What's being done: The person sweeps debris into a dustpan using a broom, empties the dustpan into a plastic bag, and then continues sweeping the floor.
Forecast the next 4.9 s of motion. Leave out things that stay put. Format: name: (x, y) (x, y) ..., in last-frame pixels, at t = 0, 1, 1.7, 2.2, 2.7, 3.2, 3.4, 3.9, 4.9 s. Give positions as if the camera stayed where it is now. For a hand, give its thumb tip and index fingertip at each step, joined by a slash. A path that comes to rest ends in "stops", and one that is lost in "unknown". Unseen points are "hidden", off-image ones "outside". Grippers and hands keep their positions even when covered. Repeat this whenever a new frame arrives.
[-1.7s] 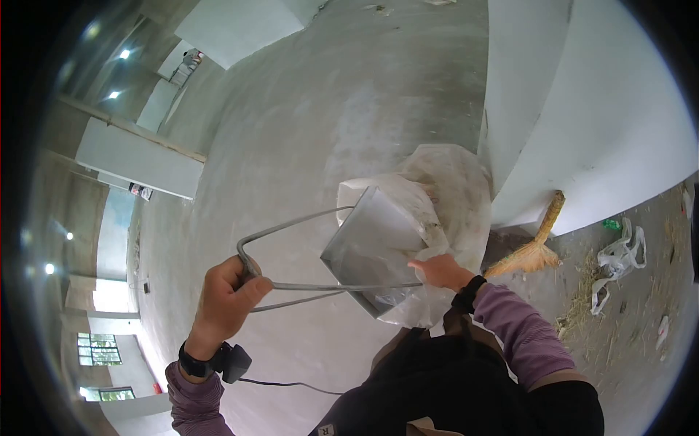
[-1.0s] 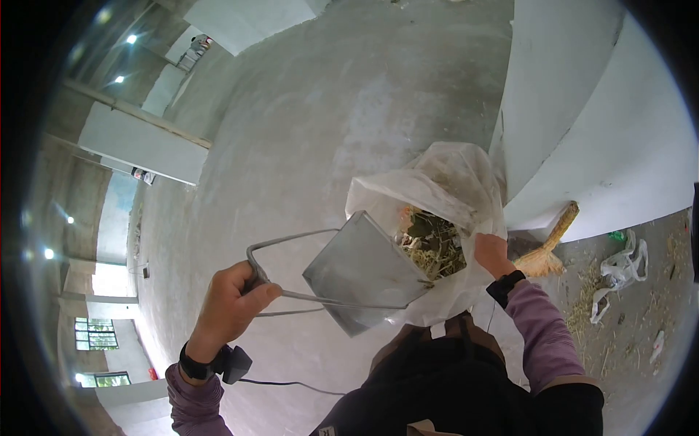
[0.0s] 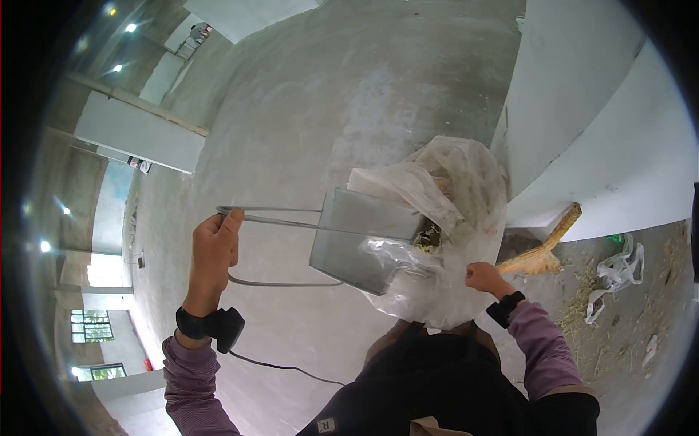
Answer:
metal dustpan with wire handle: (355, 240) (353, 248) (435, 225) (433, 261) (385, 326) (361, 354) (364, 356) (389, 354) (371, 354)
straw broom: (547, 246) (547, 246) (547, 246) (547, 246) (547, 246) (547, 246) (547, 246) (547, 246) (531, 355)
large translucent trash bag: (446, 229) (442, 217) (455, 204) (447, 204) (437, 216) (449, 224) stops
crumpled clear plastic wrap: (402, 265) (441, 241) hidden hidden (444, 234) stops
left hand: (238, 209)/(229, 236) (215, 263)/(212, 279) (413, 178)/(398, 198) (320, 268)/(315, 289) (265, 373)/(267, 390) (316, 376)/(316, 386) (318, 376)/(319, 387) (338, 384)/(339, 394) (346, 374)/(346, 381)
right hand: (468, 278)/(470, 275) (497, 215)/(502, 213) (505, 231)/(509, 227) (516, 248)/(519, 242) (530, 237)/(532, 229) (554, 294)/(557, 289) (551, 298)/(549, 296) (576, 229)/(559, 232) (538, 398)/(524, 393)

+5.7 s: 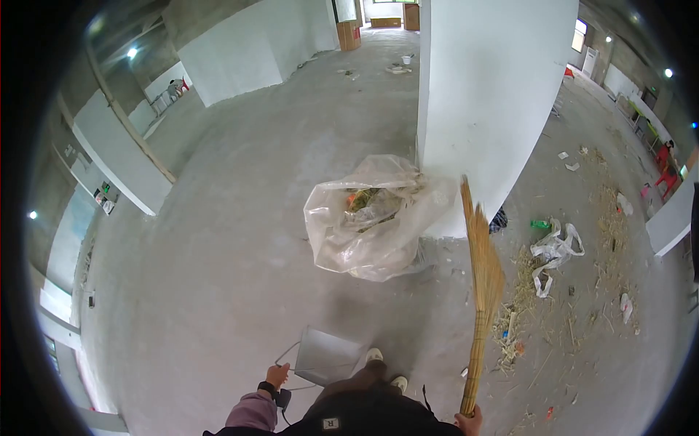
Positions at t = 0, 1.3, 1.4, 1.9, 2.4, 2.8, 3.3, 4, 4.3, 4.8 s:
metal dustpan with wire handle: (325, 358) (309, 345) (307, 334) (305, 300) (339, 318) (365, 330) (380, 344) (362, 345) (358, 346) (394, 331)
straw broom: (484, 294) (372, 146) (373, 137) (375, 157) (411, 189) (500, 223) (533, 329) (454, 326) (433, 323) (512, 308)
left hand: (288, 365)/(287, 374) (276, 364)/(278, 373) (273, 358)/(276, 367) (278, 324)/(280, 334) (303, 328)/(299, 335) (324, 335)/(318, 341) (342, 342)/(334, 346) (333, 354)/(322, 358) (326, 355)/(326, 352) (358, 344)/(352, 345)
right hand: (459, 414)/(465, 410) (400, 229)/(402, 227) (391, 207)/(394, 207) (401, 228)/(404, 225) (435, 316)/(437, 304) (484, 372)/(487, 356) (506, 374)/(503, 375) (450, 353)/(447, 356) (446, 339)/(441, 342) (524, 329)/(517, 330)

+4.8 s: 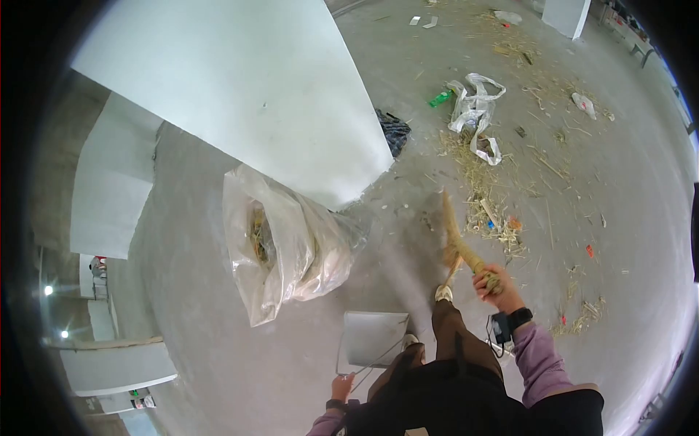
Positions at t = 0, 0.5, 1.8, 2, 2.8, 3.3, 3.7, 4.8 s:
metal dustpan with wire handle: (374, 339) (393, 297) (426, 257) (429, 258) (426, 297) (434, 299) (416, 294) (455, 261)
straw broom: (458, 246) (391, 213) (498, 219) (520, 264) (465, 429) (523, 341) (534, 346) (545, 312)
left hand: (353, 376)/(351, 379) (364, 349)/(361, 357) (388, 297)/(382, 299) (386, 280)/(380, 281) (391, 275)/(380, 276) (389, 287)/(379, 288) (378, 285)/(369, 285) (407, 239)/(398, 239)
right hand: (486, 267)/(478, 273) (425, 203)/(423, 208) (489, 266)/(486, 269) (500, 304)/(495, 305) (469, 414)/(466, 413) (507, 328)/(502, 331) (503, 375)/(498, 373) (517, 343)/(512, 340)

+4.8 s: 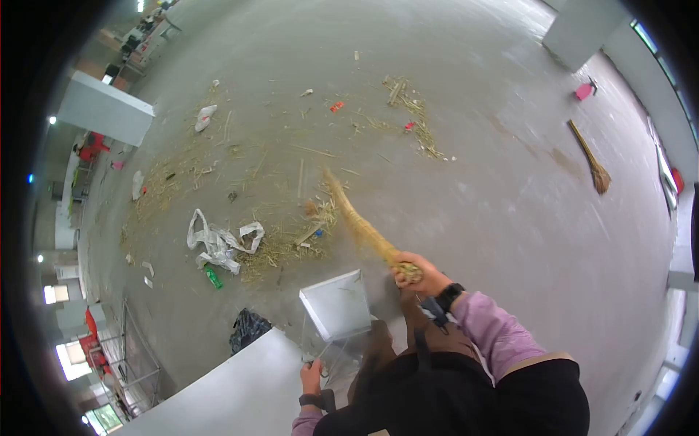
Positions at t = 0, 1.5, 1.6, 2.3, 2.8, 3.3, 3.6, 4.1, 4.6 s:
metal dustpan with wire handle: (336, 306) (322, 331) (321, 326) (326, 266) (310, 274) (272, 309) (247, 306) (199, 293) (198, 295)
straw broom: (360, 227) (376, 268) (415, 254) (413, 161) (284, 214) (232, 225) (205, 223) (163, 240) (154, 257)
left hand: (317, 359)/(320, 366) (301, 358)/(302, 363) (302, 353)/(303, 358) (306, 321)/(309, 328) (306, 315)/(312, 321) (274, 324)/(284, 331) (247, 322)/(257, 329) (204, 308)/(212, 315) (205, 300)/(211, 305)
right hand: (399, 257)/(397, 263) (410, 314)/(409, 314) (425, 292)/(426, 291) (392, 209)/(395, 209) (315, 225)/(320, 226) (251, 221)/(255, 223) (217, 220)/(220, 222) (166, 236)/(168, 237) (160, 239)/(164, 243)

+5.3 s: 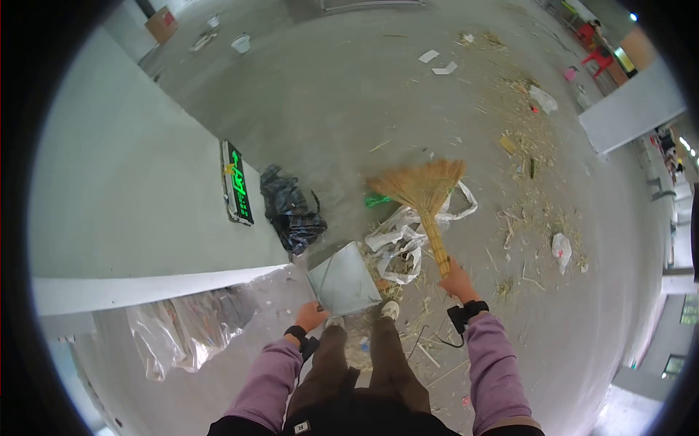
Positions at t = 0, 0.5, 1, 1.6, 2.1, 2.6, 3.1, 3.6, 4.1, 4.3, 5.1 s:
metal dustpan with wire handle: (344, 281) (352, 275) (352, 276) (339, 286) (335, 292) (331, 292) (331, 294) (327, 296) (331, 304) (331, 303) (332, 297)
straw broom: (426, 209) (462, 263) (494, 227) (427, 284) (402, 320) (432, 294) (402, 317) (398, 341) (452, 357) (428, 353) (432, 356)
white plastic bag with handles: (406, 234) (438, 210) (427, 228) (368, 276) (349, 267) (355, 284) (347, 279) (336, 284) (353, 296) (352, 291) (345, 302)
green plastic bottle: (378, 199) (393, 241) (393, 233) (350, 287) (316, 289) (315, 292) stops
left hand: (328, 312)/(321, 310) (340, 305)/(330, 306) (343, 307)/(335, 308) (337, 308)/(328, 308) (331, 308)/(322, 310) (332, 315)/(325, 313) (330, 313)/(324, 310) (326, 316)/(321, 312) stops
right hand: (443, 280)/(451, 261) (508, 341)/(510, 314) (489, 264)/(489, 258) (457, 361)/(459, 335) (454, 395)/(452, 368) (455, 380)/(465, 354) (438, 391)/(438, 366) (446, 431)/(449, 407) (438, 432)/(454, 412) (412, 418)/(427, 400) outside/(476, 415)

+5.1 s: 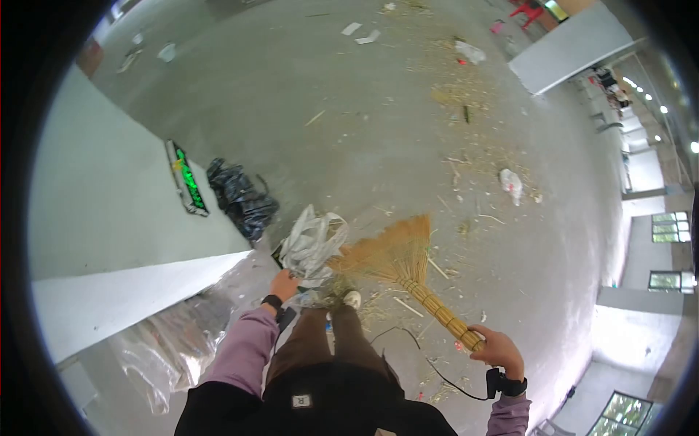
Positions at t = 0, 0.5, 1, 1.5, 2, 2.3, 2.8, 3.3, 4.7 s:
metal dustpan with wire handle: (300, 259) (297, 261) (291, 261) (291, 260) (287, 259) (286, 262) (278, 282) (282, 340) hidden
straw broom: (411, 281) (396, 257) (366, 286) (417, 262) (351, 282) (354, 283) (375, 312) (401, 328) (326, 382)
white plastic bag with handles: (313, 242) (305, 235) (293, 242) (298, 244) (283, 246) (282, 249) (280, 267) (285, 325) hidden
green plastic bottle: (278, 265) (277, 265) (274, 264) (271, 264) hidden hidden hidden hidden outside
left hand: (297, 279)/(292, 277) (291, 279)/(286, 281) (288, 280)/(284, 279) (288, 279)/(285, 280) (285, 277)/(285, 279) (287, 274)/(284, 282) (276, 300)/(271, 311) (256, 363)/(258, 368) unknown
right hand: (475, 356)/(475, 329) (419, 326)/(426, 306) (427, 355)/(428, 330) (453, 339)/(458, 317) (397, 347)/(398, 324) (395, 347)/(400, 325) (448, 378)/(447, 357) (475, 382)/(468, 366) (327, 389)/(329, 390)

